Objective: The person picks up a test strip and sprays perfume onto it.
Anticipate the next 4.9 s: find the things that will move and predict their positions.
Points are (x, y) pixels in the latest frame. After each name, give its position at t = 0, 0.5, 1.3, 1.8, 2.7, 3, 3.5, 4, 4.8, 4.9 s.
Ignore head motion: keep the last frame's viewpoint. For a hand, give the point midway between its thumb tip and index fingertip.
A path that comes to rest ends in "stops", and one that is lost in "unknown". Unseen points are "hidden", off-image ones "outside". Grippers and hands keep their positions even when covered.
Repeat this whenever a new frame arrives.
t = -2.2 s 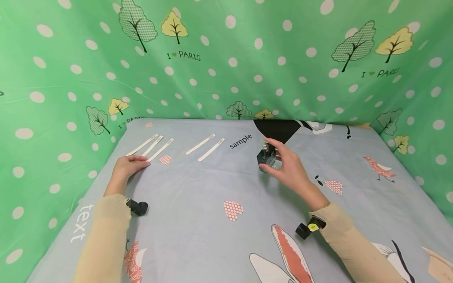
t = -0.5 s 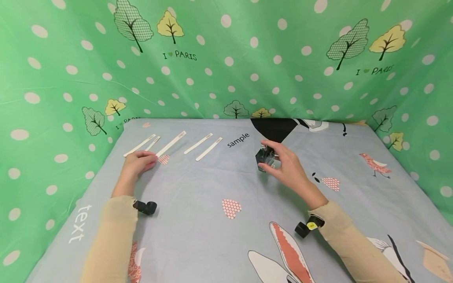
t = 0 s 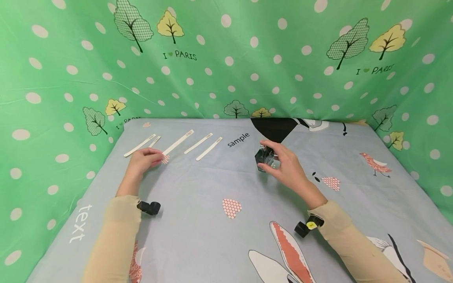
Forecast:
white paper test strip: (178, 142) (185, 142) (200, 142) (207, 144) (213, 145) (214, 145) (216, 145) (216, 144) (208, 139) (208, 139)
left hand: (159, 155) (165, 155) (179, 154) (184, 155) (190, 156) (191, 155) (193, 155) (192, 154) (186, 149) (185, 149)

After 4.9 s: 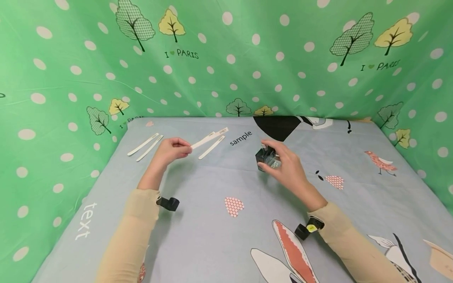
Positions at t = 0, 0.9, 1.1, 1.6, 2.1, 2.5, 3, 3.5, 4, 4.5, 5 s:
white paper test strip: (210, 138) (204, 134) (202, 135) (198, 134) (197, 135) (195, 137) stops
left hand: (187, 148) (183, 144) (182, 144) (179, 144) (179, 145) (177, 146) (168, 147) (154, 148) (140, 150) (131, 154) (129, 160)

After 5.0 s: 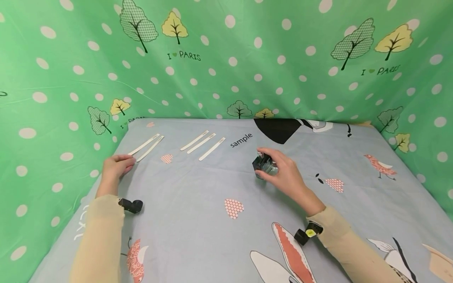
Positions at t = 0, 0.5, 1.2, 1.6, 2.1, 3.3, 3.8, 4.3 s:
white paper test strip: (150, 149) (150, 149) (153, 146) (151, 144) (152, 150) (189, 131) (202, 133) (215, 137)
left hand: (130, 160) (132, 162) (133, 162) (133, 162) (133, 163) (161, 146) (173, 146) (186, 149)

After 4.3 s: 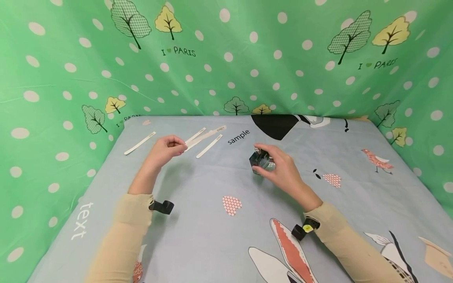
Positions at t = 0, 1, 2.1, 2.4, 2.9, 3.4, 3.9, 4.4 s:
white paper test strip: (206, 136) (221, 140) (207, 132) (203, 130) (199, 128) (193, 128) (187, 125) (183, 127)
left hand: (182, 147) (196, 149) (183, 143) (180, 141) (177, 139) (172, 139) (167, 137) (165, 139)

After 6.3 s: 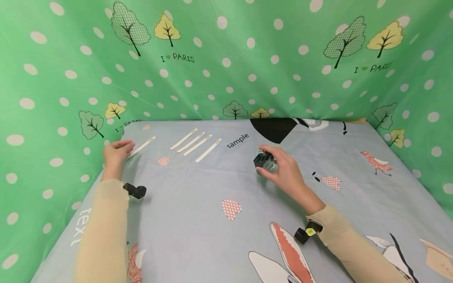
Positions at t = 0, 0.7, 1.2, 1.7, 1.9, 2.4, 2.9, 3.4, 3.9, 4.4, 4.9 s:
white paper test strip: (143, 145) (143, 145) (139, 146) (139, 146) (138, 146) (139, 145) (141, 141) (155, 133) (172, 135) (185, 135) (195, 134)
left hand: (129, 142) (118, 150) (121, 155) (122, 156) (122, 157) (123, 157) (126, 155) (140, 148) (154, 148) (164, 148) (171, 147)

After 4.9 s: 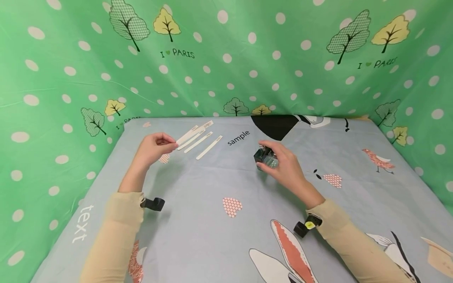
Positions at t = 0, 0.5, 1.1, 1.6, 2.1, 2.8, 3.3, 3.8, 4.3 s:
white paper test strip: (195, 133) (203, 133) (212, 138) (219, 143) (222, 144) (223, 144) (220, 143) (213, 140) (204, 135)
left hand: (171, 144) (178, 145) (187, 150) (193, 153) (197, 155) (198, 155) (196, 154) (189, 151) (181, 146)

